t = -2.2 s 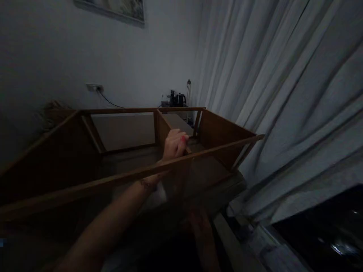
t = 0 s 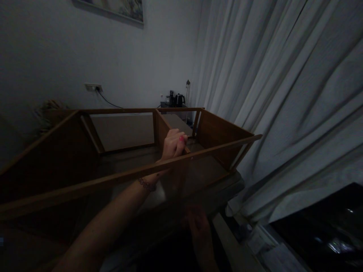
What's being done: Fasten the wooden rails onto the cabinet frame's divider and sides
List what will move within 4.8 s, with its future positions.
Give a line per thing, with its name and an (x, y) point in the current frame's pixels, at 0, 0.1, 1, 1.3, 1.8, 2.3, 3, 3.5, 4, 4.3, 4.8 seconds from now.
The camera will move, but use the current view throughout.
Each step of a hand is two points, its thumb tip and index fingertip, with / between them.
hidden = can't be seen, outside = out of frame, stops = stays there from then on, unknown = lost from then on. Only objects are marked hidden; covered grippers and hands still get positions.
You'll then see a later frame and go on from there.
right hand: (189, 211)/(188, 210) (187, 217)/(184, 215) (192, 210)/(188, 207) (186, 218)/(181, 212) (190, 208)/(188, 203) (185, 217)/(182, 216) (187, 220)/(182, 218) (190, 213)/(188, 220) (191, 213)/(186, 221) (186, 218)/(187, 218) (187, 212)/(181, 225)

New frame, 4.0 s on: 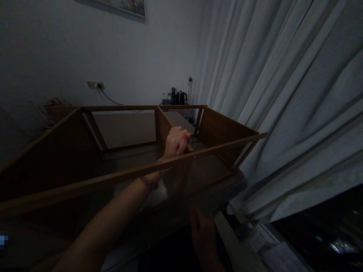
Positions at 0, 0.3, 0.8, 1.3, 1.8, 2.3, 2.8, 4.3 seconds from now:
right hand: (193, 212)/(188, 219) (188, 216)/(189, 216) (189, 210)/(183, 222) (187, 217)/(188, 207) (188, 219)/(184, 210) (197, 207)/(196, 199) (190, 216)/(191, 215) (188, 211)/(188, 222)

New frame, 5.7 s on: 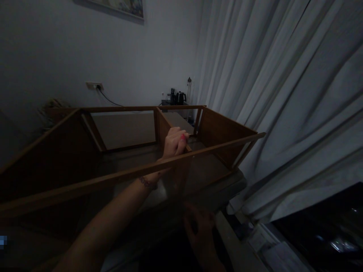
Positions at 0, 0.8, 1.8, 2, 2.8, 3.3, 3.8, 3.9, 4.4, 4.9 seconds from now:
right hand: (185, 217)/(184, 205) (190, 210)/(187, 209) (189, 214)/(189, 208) (188, 210)/(188, 212) (189, 218)/(185, 207) (187, 214)/(190, 208) (190, 211)/(192, 209) (190, 211)/(193, 207) (190, 210)/(189, 212) (190, 212)/(189, 214)

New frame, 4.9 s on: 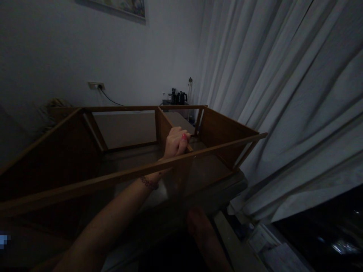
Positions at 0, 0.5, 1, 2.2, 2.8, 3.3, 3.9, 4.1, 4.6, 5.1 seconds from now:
right hand: (190, 212)/(189, 214) (190, 214)/(191, 208) (191, 210)/(194, 206) (189, 218)/(187, 211) (194, 212)/(189, 210) (193, 216)/(190, 207) (195, 208)/(188, 208) (194, 208)/(189, 206) (194, 219)/(188, 209) (193, 211)/(188, 211)

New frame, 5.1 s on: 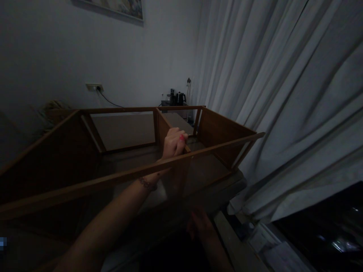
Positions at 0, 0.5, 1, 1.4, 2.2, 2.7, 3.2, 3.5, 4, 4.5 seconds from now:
right hand: (193, 211)/(187, 211) (189, 213)/(189, 213) (188, 213)/(182, 226) (190, 213)/(189, 233) (192, 213)/(184, 211) (187, 219)/(185, 213) (191, 216)/(189, 214) (192, 215)/(188, 213) (193, 215)/(188, 216) (189, 214)/(187, 210)

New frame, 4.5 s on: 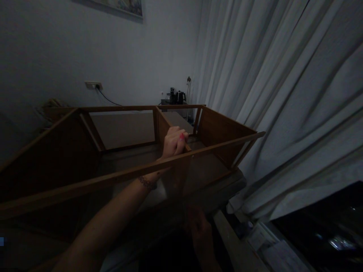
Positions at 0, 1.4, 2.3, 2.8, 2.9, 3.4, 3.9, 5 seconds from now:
right hand: (189, 213)/(187, 209) (186, 217)/(181, 214) (191, 221)/(189, 213) (192, 224)/(185, 215) (192, 224)/(184, 215) (187, 219)/(185, 218) (185, 216)/(184, 217) (195, 210)/(191, 208)

